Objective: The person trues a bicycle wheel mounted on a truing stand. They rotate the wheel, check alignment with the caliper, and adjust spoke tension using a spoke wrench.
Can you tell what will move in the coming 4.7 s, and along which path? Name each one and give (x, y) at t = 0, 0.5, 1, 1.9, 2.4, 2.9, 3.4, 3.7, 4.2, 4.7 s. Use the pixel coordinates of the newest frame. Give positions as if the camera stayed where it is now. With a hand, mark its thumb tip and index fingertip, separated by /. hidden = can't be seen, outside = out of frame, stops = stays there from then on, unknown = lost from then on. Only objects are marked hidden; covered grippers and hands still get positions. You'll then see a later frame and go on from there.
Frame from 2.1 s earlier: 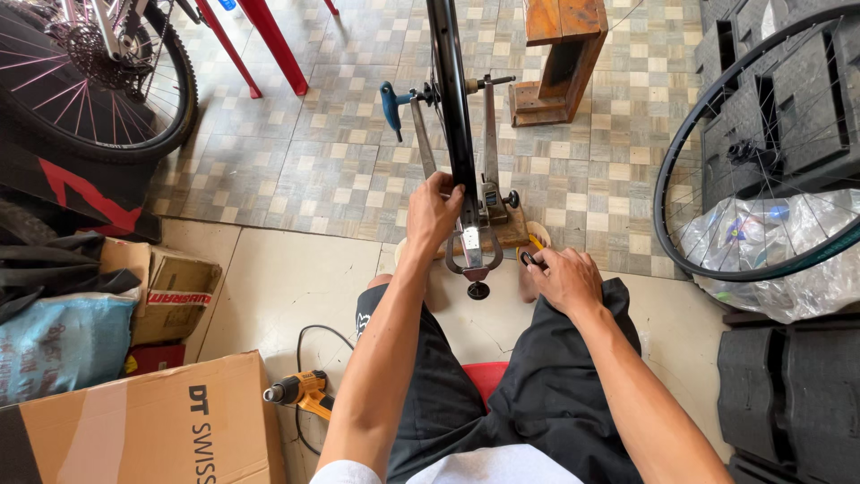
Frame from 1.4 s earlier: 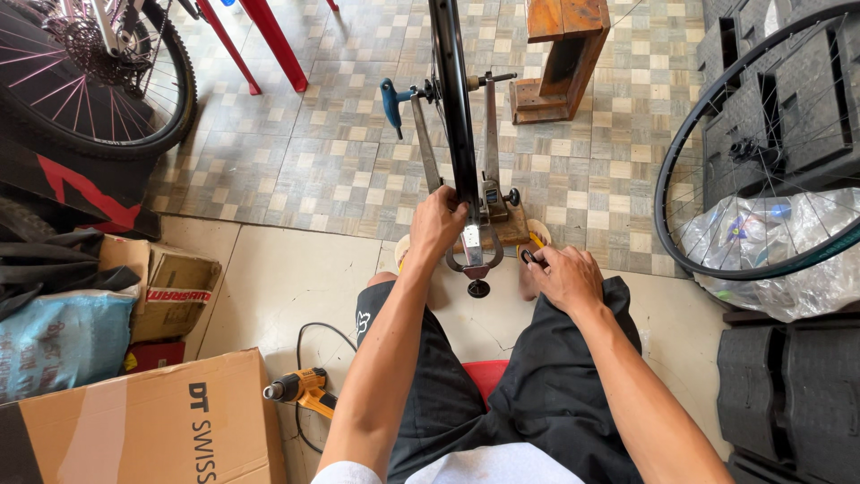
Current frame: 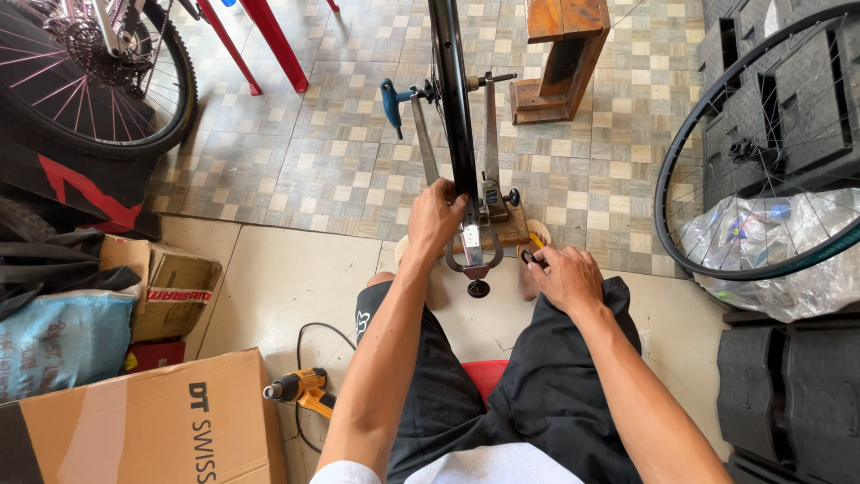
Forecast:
left hand: (462, 195)/(456, 191) (456, 178)/(452, 174) (462, 206)/(455, 200) (455, 179)/(451, 173) (458, 193)/(453, 188) (459, 207)/(453, 199) (455, 168)/(446, 162) (461, 206)/(453, 198) (460, 187)/(452, 184) (452, 172)/(446, 169)

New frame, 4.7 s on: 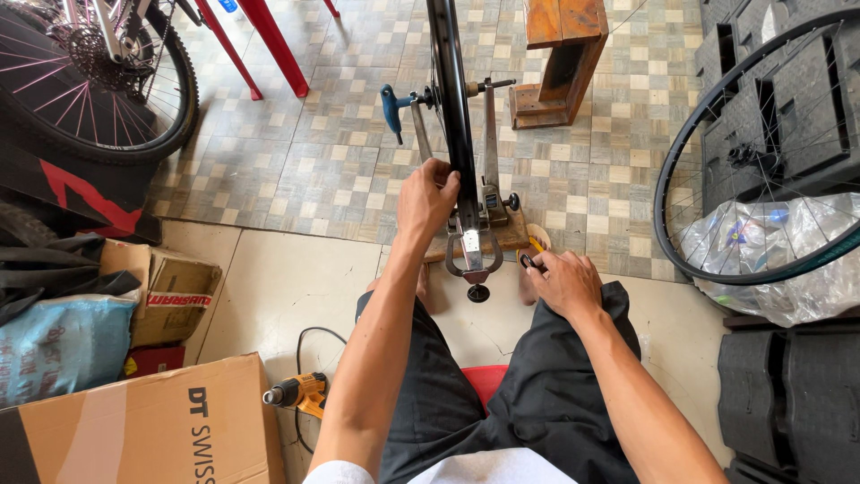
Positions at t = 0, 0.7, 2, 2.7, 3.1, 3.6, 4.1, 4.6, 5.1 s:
small black spoke wrench: (528, 262) (528, 263) (526, 264) (525, 264) (524, 265) (525, 264) (525, 265) (524, 255) (506, 232)
left hand: (454, 174)/(448, 171) (456, 184)/(447, 176) (451, 171)/(446, 175) (461, 199)/(452, 196) (458, 209)/(452, 204) (454, 176)/(448, 175) (452, 166)/(446, 164) (455, 181)/(447, 180) (412, 175)/(427, 184)
right hand: (529, 271)/(536, 266) (529, 271)/(537, 267) (527, 274)/(534, 269) (527, 274)/(533, 269) (526, 274)/(533, 268) (527, 273)/(534, 269) (527, 274)/(533, 270) (526, 264)/(533, 263) (504, 233)/(505, 238)

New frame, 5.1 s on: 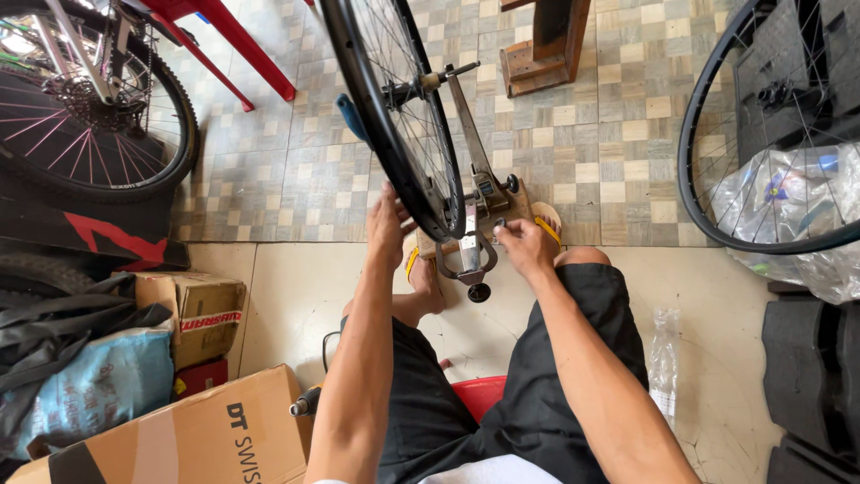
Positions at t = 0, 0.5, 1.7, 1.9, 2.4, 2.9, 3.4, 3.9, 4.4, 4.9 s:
small black spoke wrench: (500, 226) (491, 234) (485, 235) (485, 236) (485, 236) (485, 237) (487, 241) (497, 259) (500, 266) (500, 266)
left hand: (386, 187)/(407, 190) (412, 202)/(424, 206) (347, 150)/(374, 157) (351, 157)/(378, 163) (387, 191)/(407, 201) (293, 97)/(350, 106) (347, 150)/(386, 157) (381, 182)/(417, 187) (387, 187)/(421, 192) (391, 189)/(423, 195)
right hand: (497, 228)/(501, 232) (485, 237)/(493, 239) (482, 243)/(490, 243) (482, 242)/(490, 243) (481, 243)/(490, 243) (482, 244)/(491, 244) (483, 248)/(492, 247) (488, 265)/(497, 262) stops

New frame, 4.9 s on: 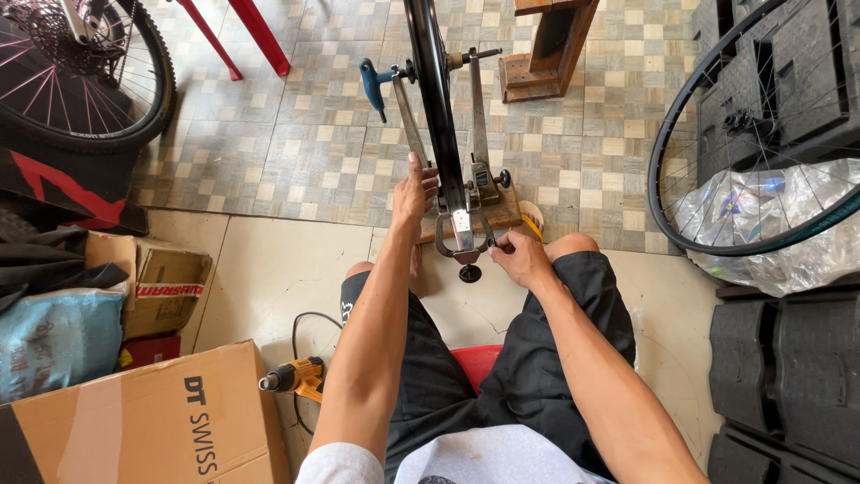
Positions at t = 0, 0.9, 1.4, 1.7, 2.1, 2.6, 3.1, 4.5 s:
left hand: (411, 158)/(433, 172) (413, 139)/(444, 164) (410, 140)/(430, 152) (414, 137)/(434, 151) (415, 138)/(443, 169) (394, 94)/(430, 119) (381, 45)/(424, 64) (414, 130)/(439, 156)

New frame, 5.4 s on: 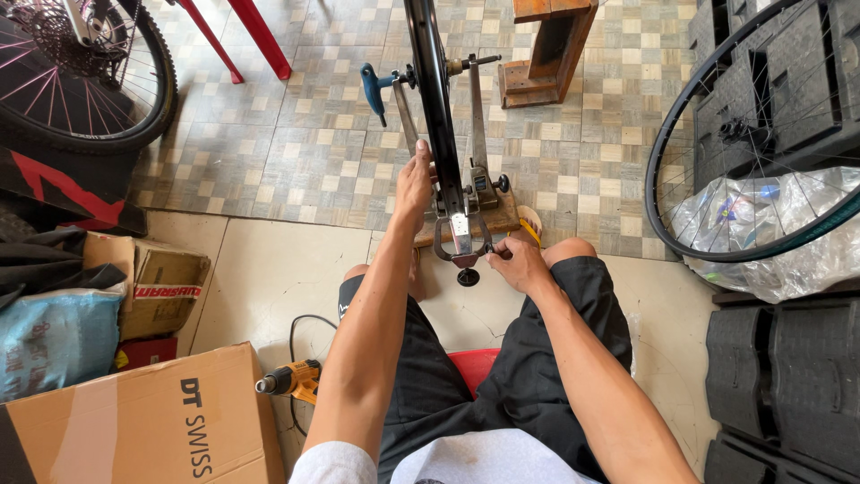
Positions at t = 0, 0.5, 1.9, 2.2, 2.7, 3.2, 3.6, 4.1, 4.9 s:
left hand: (420, 145)/(434, 156) (432, 166)/(443, 185) (403, 92)/(433, 121) (400, 107)/(419, 113) (427, 172)/(446, 200) (402, 119)/(428, 145) (390, 83)/(424, 108) (423, 168)/(440, 197) (433, 188)/(440, 219)

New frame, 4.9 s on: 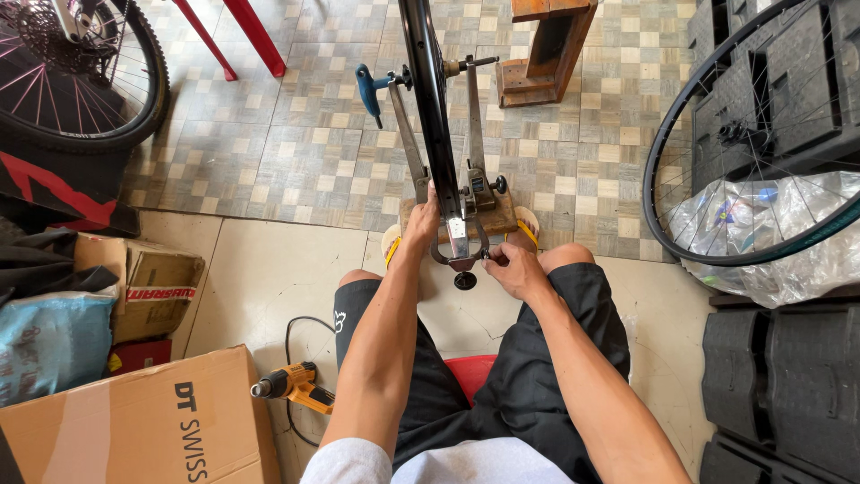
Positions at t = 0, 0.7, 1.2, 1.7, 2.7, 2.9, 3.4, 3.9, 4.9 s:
black bicycle wheel: (427, 81) (417, 100) (397, 114) (463, 137) (395, 123) (389, 118) (394, 112) stops
small black spoke wrench: (497, 258) (474, 207) (460, 207) (462, 208) (463, 211) (461, 217) stops
left hand: (432, 183)/(439, 214) (447, 210)/(451, 211) (454, 207)/(452, 208) (451, 213)/(446, 219) (446, 212)/(441, 209) (448, 208)/(446, 209) (451, 203)/(451, 205) (455, 209)/(446, 221) (452, 201)/(446, 211)
right hand: (484, 263)/(493, 260) (472, 212)/(478, 215) (461, 212)/(464, 215) (464, 210)/(463, 209) (463, 214)/(468, 217) (461, 220)/(468, 225) (457, 218)/(463, 218) (458, 219)/(461, 220) (463, 221)/(468, 226)

